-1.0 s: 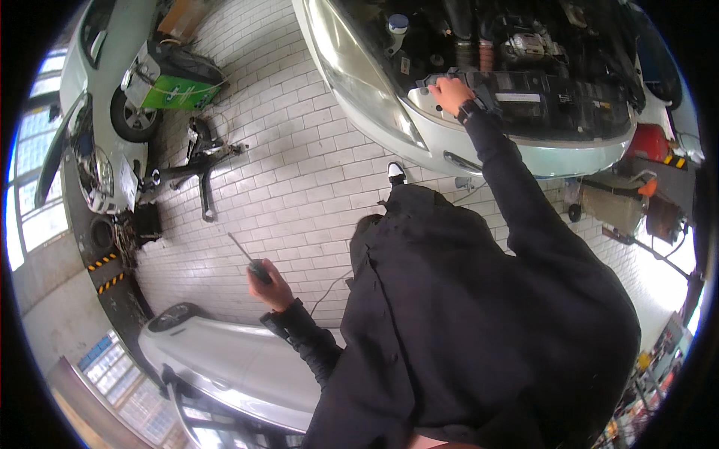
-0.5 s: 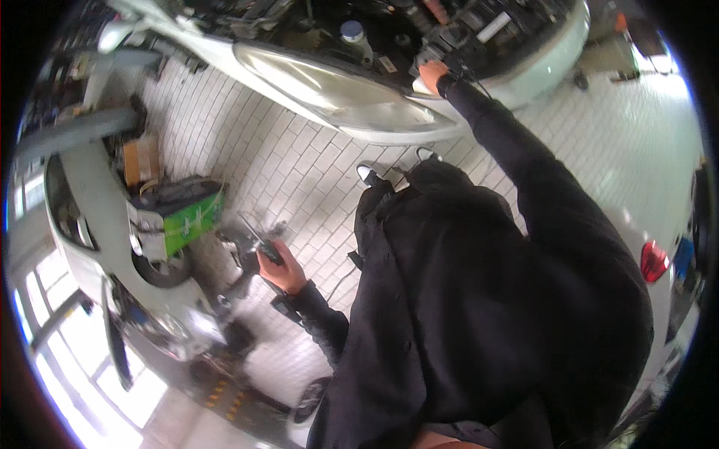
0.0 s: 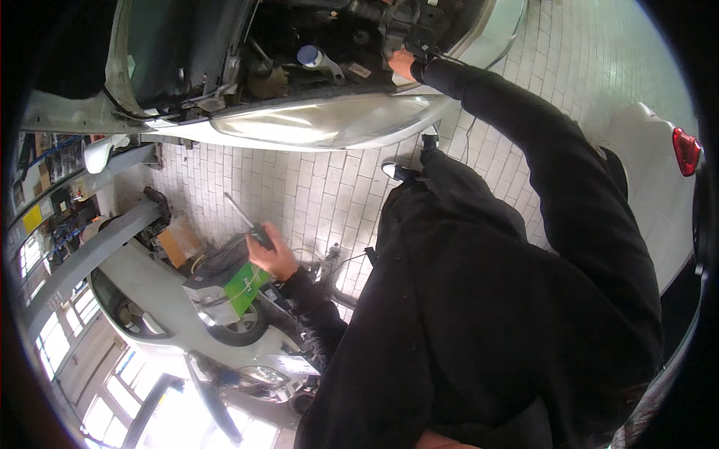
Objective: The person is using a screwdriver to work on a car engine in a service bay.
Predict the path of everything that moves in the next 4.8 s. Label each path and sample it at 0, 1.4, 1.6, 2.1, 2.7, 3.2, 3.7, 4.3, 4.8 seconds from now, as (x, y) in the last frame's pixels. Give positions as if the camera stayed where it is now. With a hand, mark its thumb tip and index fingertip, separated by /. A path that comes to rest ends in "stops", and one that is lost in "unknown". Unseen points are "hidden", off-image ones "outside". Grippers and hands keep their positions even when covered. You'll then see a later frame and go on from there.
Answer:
dark-handled screwdriver: (252, 224) (496, 7) outside hidden outside outside hidden hidden hidden
left hand: (267, 223)/(262, 227) (512, 25)/(490, 6) (563, 12)/outside unknown

